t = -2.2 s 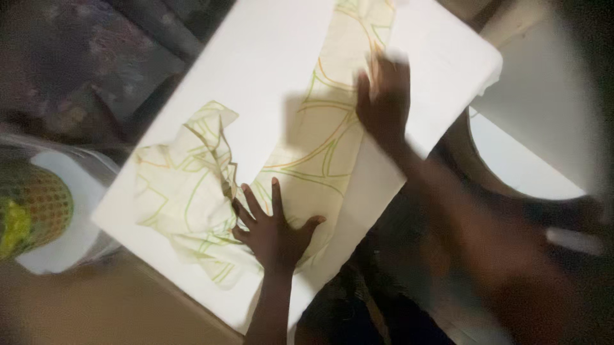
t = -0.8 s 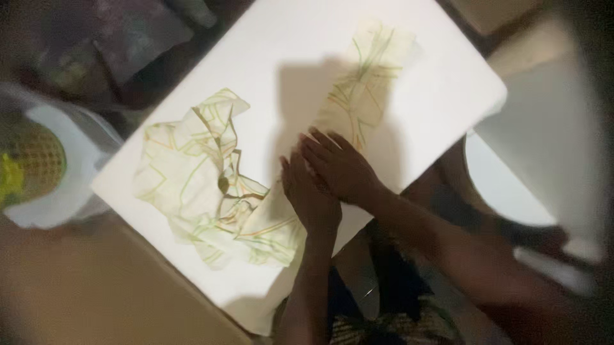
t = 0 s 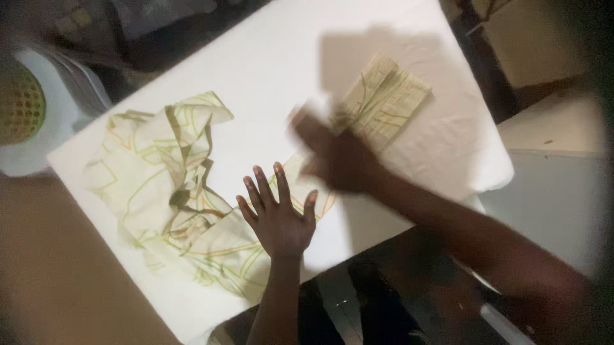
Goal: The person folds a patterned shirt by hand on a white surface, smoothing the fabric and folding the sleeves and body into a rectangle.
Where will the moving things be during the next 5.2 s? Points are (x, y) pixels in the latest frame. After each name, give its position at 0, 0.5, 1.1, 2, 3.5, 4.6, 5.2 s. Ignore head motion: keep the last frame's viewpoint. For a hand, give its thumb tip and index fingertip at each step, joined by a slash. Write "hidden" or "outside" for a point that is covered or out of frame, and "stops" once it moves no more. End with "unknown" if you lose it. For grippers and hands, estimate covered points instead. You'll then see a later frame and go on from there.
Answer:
cream shirt with green and orange leaf pattern: (225, 211) (220, 211) (219, 204) (219, 190) (233, 178) (252, 170) (244, 164)
left hand: (313, 193)/(275, 166) (316, 193)/(280, 167) (308, 189)/(276, 164) (263, 217)/(216, 205) (283, 202)/(233, 194) (330, 200)/(329, 207) (327, 152)/(325, 148)
right hand: (303, 175)/(298, 125) (383, 66)/(395, 11) (324, 162)/(317, 105) (335, 96)/(338, 42) (300, 172)/(275, 124) (415, 1)/outside (393, 51)/(386, 9)

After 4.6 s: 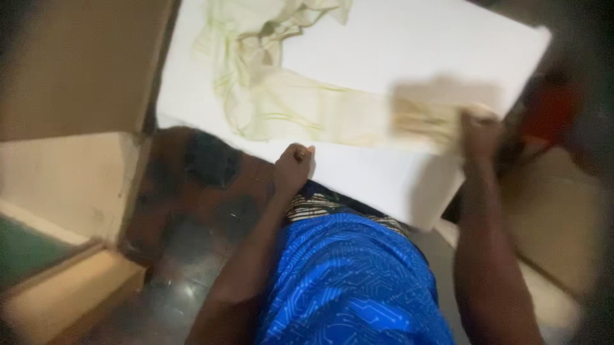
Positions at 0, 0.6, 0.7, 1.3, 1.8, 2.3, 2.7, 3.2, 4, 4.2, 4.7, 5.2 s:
cream shirt with green and orange leaf pattern: (283, 86) (289, 75) (293, 72) (292, 66) (289, 62) (292, 63) (292, 60) (290, 57) (289, 61) (290, 57) (294, 57) (296, 68)
left hand: (312, 150)/(304, 155) (350, 119)/(349, 118) (374, 115)/(373, 107) (288, 66)/(294, 36) (317, 112)/(309, 83) (383, 125)/(383, 102) (352, 94)/(341, 60) (384, 124)/(379, 87) (341, 108)/(346, 77) (361, 107)/(351, 73) (364, 112)/(350, 75) (286, 155)/(282, 140)
right hand: (462, 110)/(469, 118) (429, 118)/(449, 96) (392, 121)/(407, 95) (417, 125)/(447, 93) (419, 125)/(450, 93) (421, 125)/(450, 94) (421, 124)/(450, 94) (417, 124)/(446, 94) (350, 123)/(364, 90) (362, 127)/(381, 93) (439, 121)/(477, 93) (437, 119)/(475, 97)

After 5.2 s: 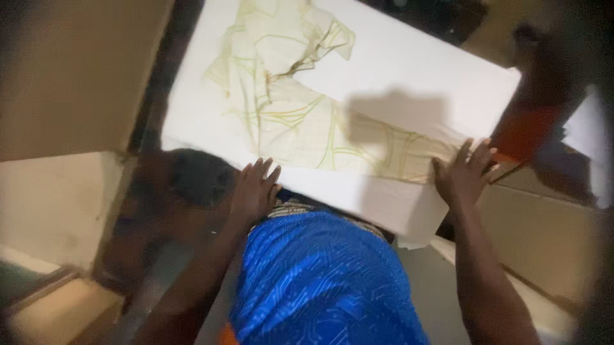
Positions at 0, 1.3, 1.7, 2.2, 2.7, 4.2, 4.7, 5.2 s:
cream shirt with green and orange leaf pattern: (293, 101) (308, 88) (381, 72) (346, 73) (430, 92) (348, 113) (346, 116) (339, 117)
left hand: (277, 187)/(274, 171) (239, 83)/(212, 51) (261, 34)/(269, 4) (352, 97)/(351, 68) (364, 144)/(361, 94) (275, 38)/(264, 21) (268, 176)/(250, 163) (238, 170)/(226, 168)
right hand: (432, 159)/(469, 140) (412, 153)/(414, 146) (551, 137)/(578, 132) (407, 87)/(410, 70) outside (434, 65)/(452, 58) (379, 205)/(410, 204) (372, 202)/(399, 190)

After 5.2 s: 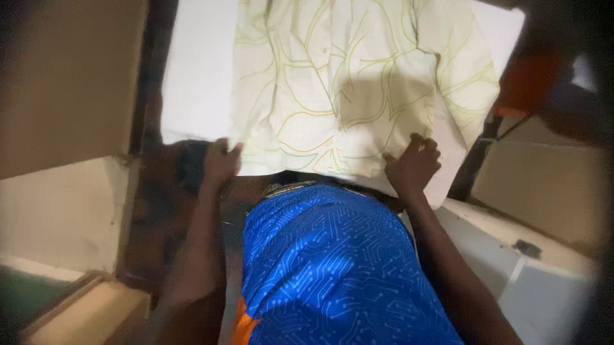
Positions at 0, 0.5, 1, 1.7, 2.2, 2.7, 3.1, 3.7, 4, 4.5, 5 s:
cream shirt with green and orange leaf pattern: (341, 72) (316, 57) (318, 53) (315, 53) (313, 56) (311, 54) (314, 54) (320, 47) (326, 53) (330, 66) (326, 71)
left hand: (242, 144)/(230, 145) (323, 147)/(319, 127) (320, 149)/(315, 136) (326, 125)/(316, 119) (318, 146)/(309, 141) (317, 147)/(309, 146) (315, 149)/(308, 151) (316, 149)/(307, 153) (311, 154)/(298, 152) (308, 144)/(308, 147) (314, 129)/(307, 127)
right hand: (385, 154)/(411, 136) (309, 33)/(320, 31) (326, 14)/(335, 7) (332, 67)/(319, 67) (325, 61)/(325, 56) (315, 33)/(323, 15) (326, 18)/(335, 12) (317, 82)/(333, 76) (324, 90)/(330, 82) (330, 152)/(327, 141) (346, 104)/(343, 100)

